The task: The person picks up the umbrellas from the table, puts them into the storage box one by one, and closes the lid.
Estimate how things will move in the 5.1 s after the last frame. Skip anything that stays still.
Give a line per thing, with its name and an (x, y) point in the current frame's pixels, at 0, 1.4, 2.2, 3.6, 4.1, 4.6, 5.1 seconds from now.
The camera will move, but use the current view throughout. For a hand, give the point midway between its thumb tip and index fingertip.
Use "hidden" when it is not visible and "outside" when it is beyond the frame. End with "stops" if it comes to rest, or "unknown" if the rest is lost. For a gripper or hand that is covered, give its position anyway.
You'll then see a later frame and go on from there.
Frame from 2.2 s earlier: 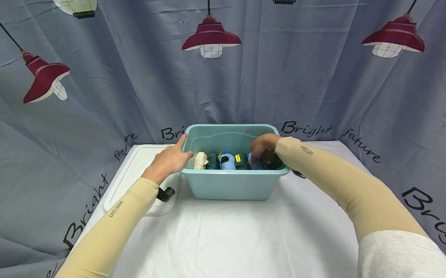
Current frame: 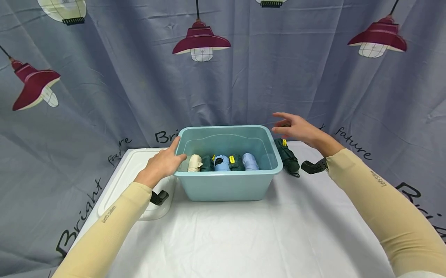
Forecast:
dark green folded umbrella: (288, 158) (288, 158) (290, 156) (289, 155) (288, 152) (288, 147) (297, 141)
right hand: (277, 122) (292, 141) (290, 147) (292, 148) (293, 143) (293, 137) (296, 129)

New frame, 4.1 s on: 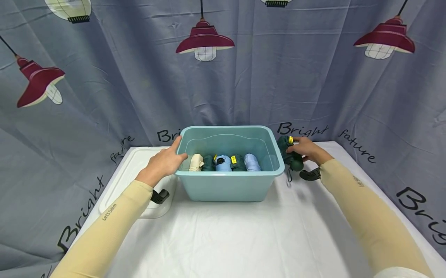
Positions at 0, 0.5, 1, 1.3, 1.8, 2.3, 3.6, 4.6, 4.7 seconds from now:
dark green folded umbrella: (290, 154) (290, 148) (293, 142) (293, 138) (286, 136) (271, 139) (247, 152) (243, 159) (242, 159)
right hand: (296, 145) (296, 139) (300, 130) (298, 127) (290, 123) (272, 128) (248, 150) (244, 159) (245, 160)

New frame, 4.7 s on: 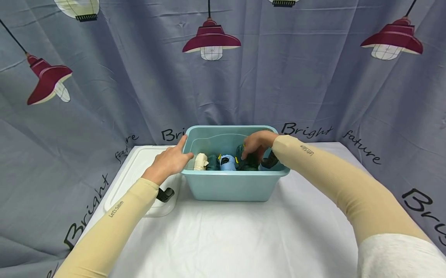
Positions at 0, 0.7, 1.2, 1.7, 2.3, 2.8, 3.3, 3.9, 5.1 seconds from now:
left hand: (194, 143) (194, 143) (194, 143) (194, 143) (194, 143) (195, 143) (183, 139) (165, 148) (156, 164)
right hand: (250, 160) (250, 154) (250, 148) (262, 139) (279, 141) stops

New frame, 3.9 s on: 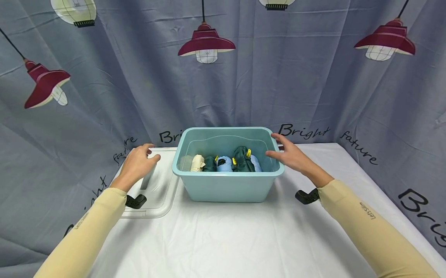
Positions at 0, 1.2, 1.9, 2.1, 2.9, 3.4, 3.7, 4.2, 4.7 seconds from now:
white box lid with gray handle: (146, 180) (146, 180) (146, 180) (147, 182) (146, 181) (144, 179) (142, 173) (141, 162) (143, 147)
left hand: (161, 150) (153, 166) (155, 173) (155, 174) (154, 174) (151, 171) (150, 164) (148, 152) (148, 137)

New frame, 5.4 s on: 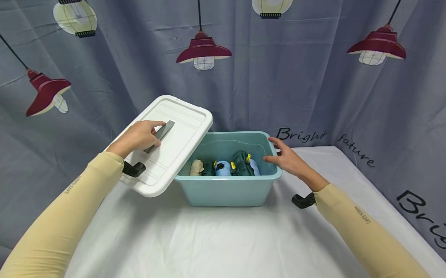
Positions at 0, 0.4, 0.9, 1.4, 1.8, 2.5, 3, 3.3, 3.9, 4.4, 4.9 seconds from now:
white box lid with gray handle: (160, 142) (172, 143) (188, 147) (199, 149) (207, 152) (214, 152) (217, 151) (217, 151) (219, 150) (226, 150) (225, 150)
left hand: (167, 133) (181, 135) (194, 140) (204, 143) (210, 148) (217, 148) (219, 146) (204, 144) (197, 153) (204, 151) (201, 149)

